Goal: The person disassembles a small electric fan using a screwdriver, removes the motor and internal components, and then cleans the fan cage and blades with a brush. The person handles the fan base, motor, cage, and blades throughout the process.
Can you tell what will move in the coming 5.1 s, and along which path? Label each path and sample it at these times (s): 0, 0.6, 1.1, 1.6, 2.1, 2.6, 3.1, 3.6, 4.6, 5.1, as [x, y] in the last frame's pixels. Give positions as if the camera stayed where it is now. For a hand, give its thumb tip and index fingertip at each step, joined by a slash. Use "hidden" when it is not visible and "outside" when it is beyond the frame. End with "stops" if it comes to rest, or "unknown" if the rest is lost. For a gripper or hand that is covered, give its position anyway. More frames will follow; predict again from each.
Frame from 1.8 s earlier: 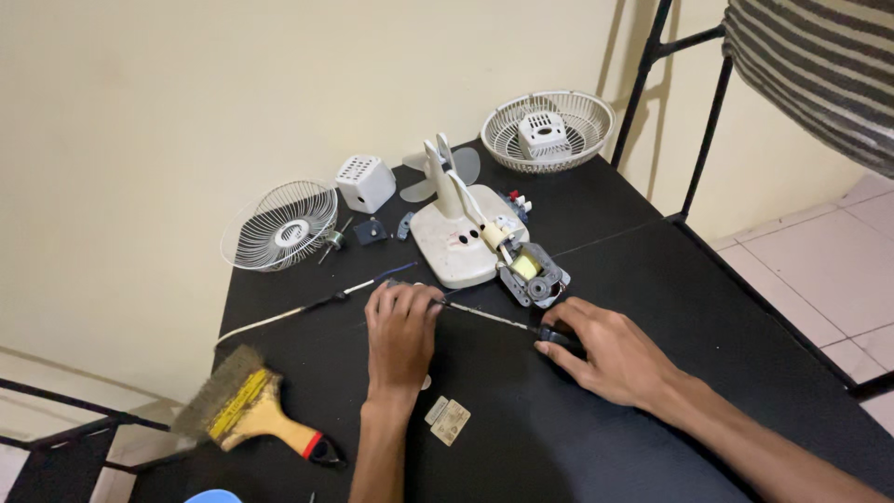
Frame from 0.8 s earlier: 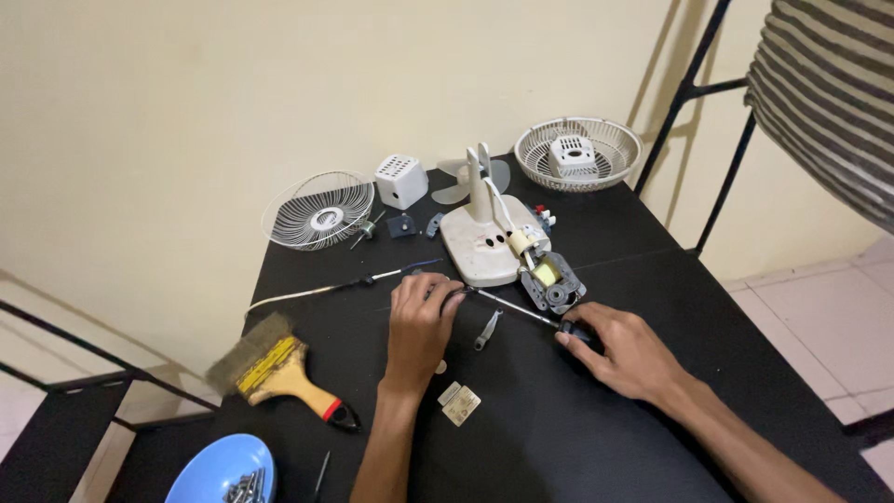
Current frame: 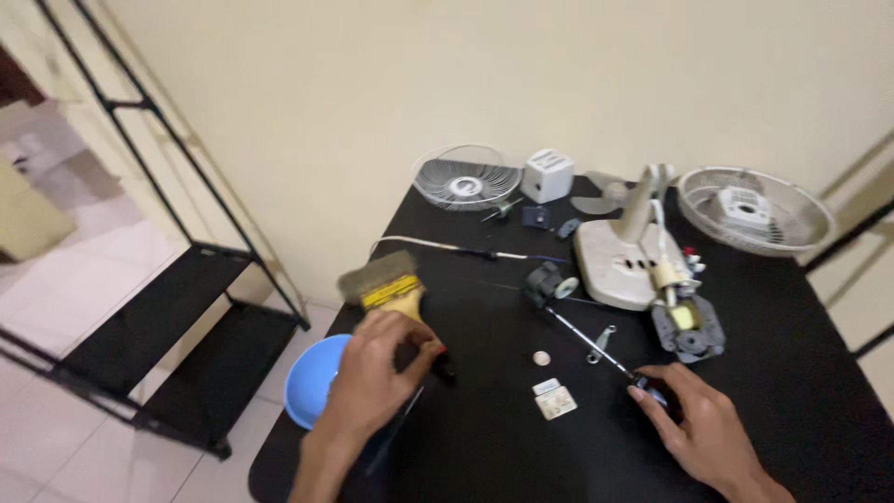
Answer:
red and black screwdriver: [636, 380] [598, 358] [625, 350] [657, 346] [656, 341] [654, 349] [650, 356] [645, 349] [630, 340] [637, 341]
small metal link arm: [601, 344] [601, 344] [601, 344] [601, 344] [599, 328] [589, 320] [533, 290] [528, 232] [542, 235] [546, 241]
left hand: [432, 351]/[424, 334] [361, 379]/[358, 357] [490, 357]/[481, 335] [610, 367]/[610, 346] [588, 324]/[590, 324] [572, 301]/[579, 300] [518, 284]/[528, 280] [518, 242]/[523, 231] [523, 247]/[528, 240] [520, 247]/[532, 233]
right hand: [632, 391]/[642, 373] [604, 373]/[617, 360] [626, 363]/[636, 348] [645, 360]/[661, 337] [647, 368]/[646, 341] [647, 371]/[646, 348] [637, 377]/[650, 352] [640, 371]/[642, 350] [629, 368]/[633, 340] [629, 371]/[634, 338]

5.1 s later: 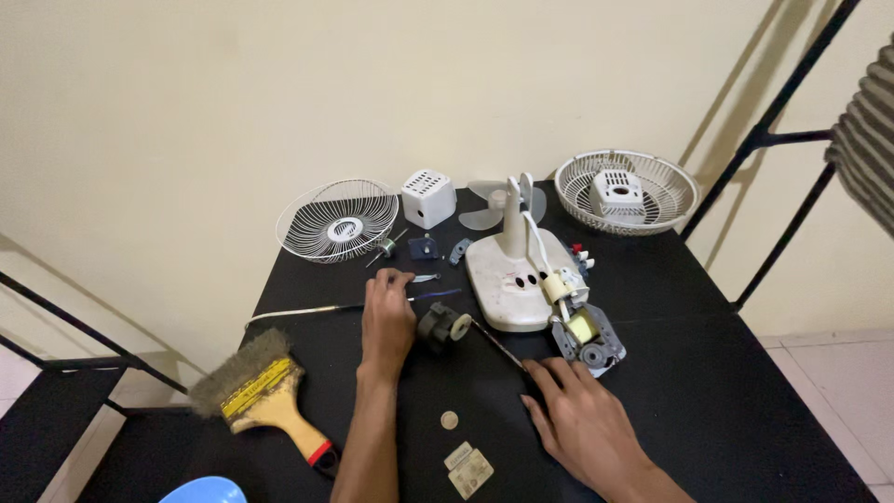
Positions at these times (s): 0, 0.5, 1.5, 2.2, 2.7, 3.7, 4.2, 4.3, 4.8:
red and black screwdriver: [525, 373] [534, 382] [535, 376] [534, 396] stops
gray gearbox housing with white gear: [443, 327] [443, 327] [452, 335] [504, 355] [522, 367] [640, 320] [640, 303] [633, 292] [470, 260]
left hand: [398, 291]/[409, 272] [398, 295]/[408, 269] [469, 352]/[472, 327] [502, 348]/[504, 329] [502, 342]/[522, 342] [449, 329]/[452, 320] [418, 304]/[400, 284] [423, 312]/[404, 289] [409, 309]/[406, 312]
right hand: [529, 402]/[528, 363] [534, 411]/[533, 363] [544, 401]/[545, 364] [524, 413]/[545, 350] [524, 413]/[550, 338] [614, 338]/[651, 291] [617, 317]/[647, 279] [606, 310]/[636, 270] [451, 285]/[471, 222]

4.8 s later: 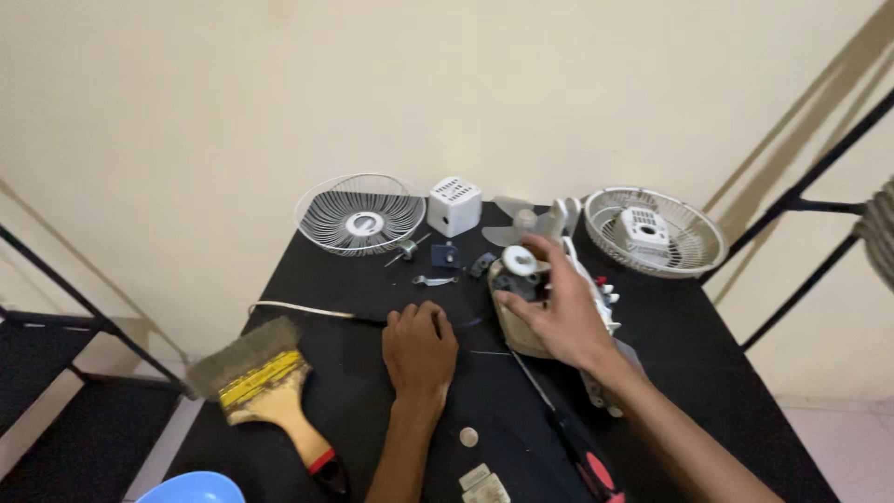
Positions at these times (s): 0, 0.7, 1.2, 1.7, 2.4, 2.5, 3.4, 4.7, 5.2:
gray gearbox housing with white gear: [518, 275] [373, 278] [359, 284] stops
fan motor with yellow coil: [615, 380] [615, 380] [615, 380] [615, 380] [606, 367] [608, 368] [577, 375] [555, 372] [550, 365]
left hand: [441, 314]/[435, 316] [377, 312]/[351, 302] [374, 318]/[347, 301] [417, 310]/[405, 300] [439, 310]/[435, 300] [450, 310]/[447, 300] [588, 400]/[548, 325] [572, 376]/[546, 329] [580, 376]/[551, 323]
right hand: [500, 298]/[527, 237] [369, 303]/[366, 261] [387, 300]/[382, 250] [572, 295]/[574, 267] [599, 390]/[618, 346] [595, 388]/[621, 339] [572, 408]/[592, 356] [562, 337]/[561, 296] [565, 331]/[560, 292]

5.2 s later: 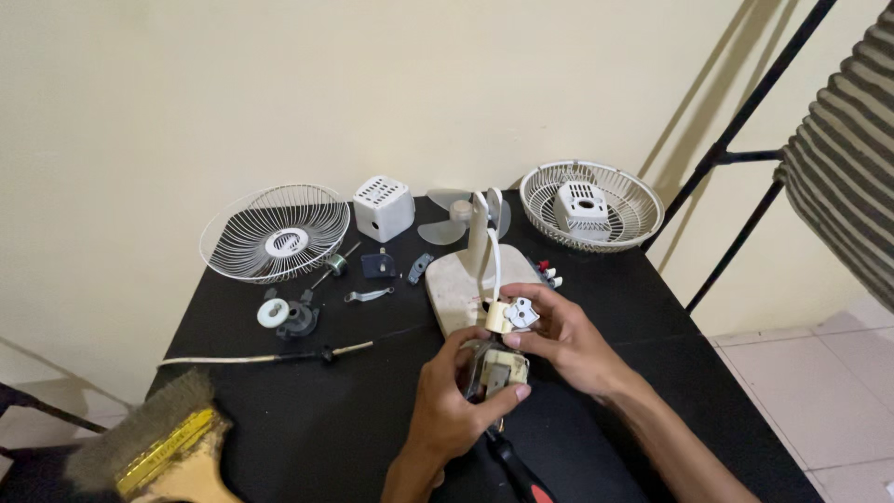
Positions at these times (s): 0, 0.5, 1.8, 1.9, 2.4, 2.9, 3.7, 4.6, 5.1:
fan motor with yellow coil: [497, 376] [512, 353] [525, 326] [518, 333] [479, 334] [467, 337] [470, 348] [483, 347] [505, 350]
left hand: [524, 388]/[490, 333] [558, 376]/[494, 305] [571, 339]/[528, 288] [543, 335]/[522, 288] [412, 302]/[487, 302] [407, 299]/[483, 317] [445, 323]/[487, 300] [522, 367]/[490, 304] [546, 378]/[505, 315]
right hand: [507, 338]/[498, 295] [532, 306]/[519, 277] [556, 277]/[534, 268] [552, 276]/[533, 267] [520, 297]/[519, 275] [512, 314]/[509, 273] [509, 323]/[506, 270] [525, 317]/[511, 278] [562, 278]/[514, 270]

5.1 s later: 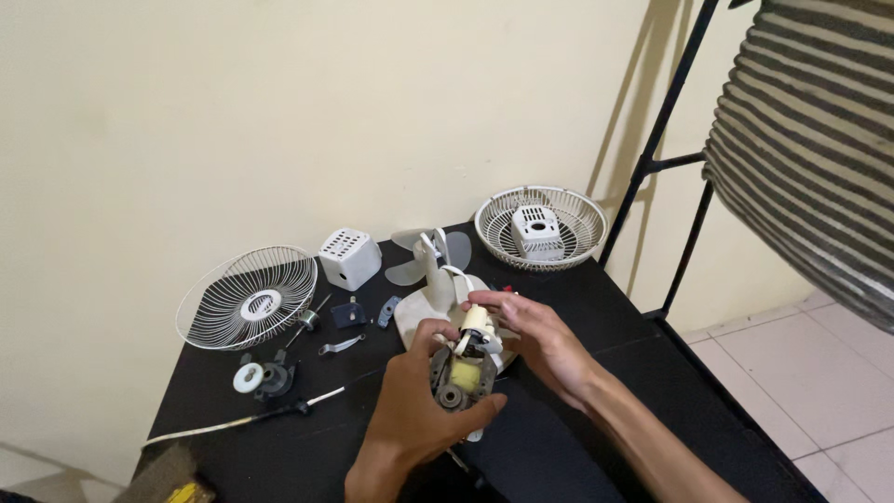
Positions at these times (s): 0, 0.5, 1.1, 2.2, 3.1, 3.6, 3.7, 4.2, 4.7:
fan motor with yellow coil: [464, 377] [478, 380] [489, 385] [526, 390] [510, 361] [552, 338] [557, 335] [588, 333] [587, 373]
white fan base with stand: [440, 307] [440, 307] [440, 307] [440, 307] [440, 307] [445, 337] [449, 335] [455, 317] [435, 304]
left hand: [500, 399]/[458, 344] [461, 351]/[464, 333] [425, 375]/[441, 344] [484, 369]/[491, 354] [463, 357]/[481, 350] [445, 320]/[402, 280] [457, 320]/[412, 271] [475, 290]/[443, 253] [462, 307]/[447, 265]
right hand: [505, 302]/[468, 299] [514, 298]/[488, 302] [479, 333]/[456, 351] [501, 356]/[498, 347] [495, 354]/[484, 333] [548, 313]/[520, 317] [557, 309]/[524, 312] [590, 309]/[548, 299] [567, 377]/[533, 333]

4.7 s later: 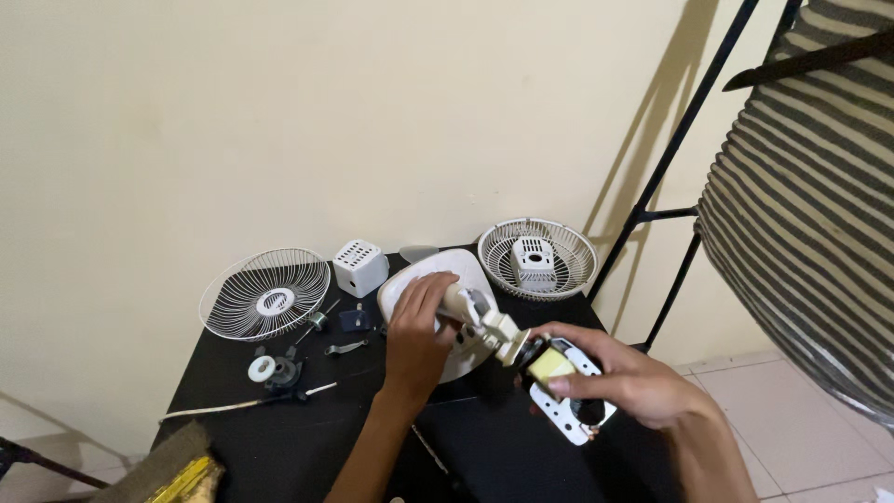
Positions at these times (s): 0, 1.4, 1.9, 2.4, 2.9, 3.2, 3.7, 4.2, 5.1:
fan motor with yellow coil: [566, 386] [603, 455] [602, 456] [607, 453] [606, 429] [609, 415] [595, 393] [578, 383] [552, 374]
white fan base with stand: [441, 310] [436, 334] [451, 347] [464, 355] [466, 346] [458, 356] [455, 362] [438, 364] [438, 365]
left hand: [460, 315]/[451, 277] [470, 354]/[490, 330] [490, 375]/[519, 342] [506, 419]/[518, 391] [458, 390]/[438, 354] [461, 407]/[437, 379] [461, 428]/[439, 394] [446, 430]/[430, 387] [417, 411]/[394, 389]
right hand: [548, 387]/[522, 345] [589, 431]/[568, 401] [589, 438]/[574, 418] [590, 455]/[572, 426] [588, 423]/[584, 406] [596, 398]/[590, 389] [591, 370]/[585, 371] [590, 341]/[591, 339] [450, 394]/[472, 332]

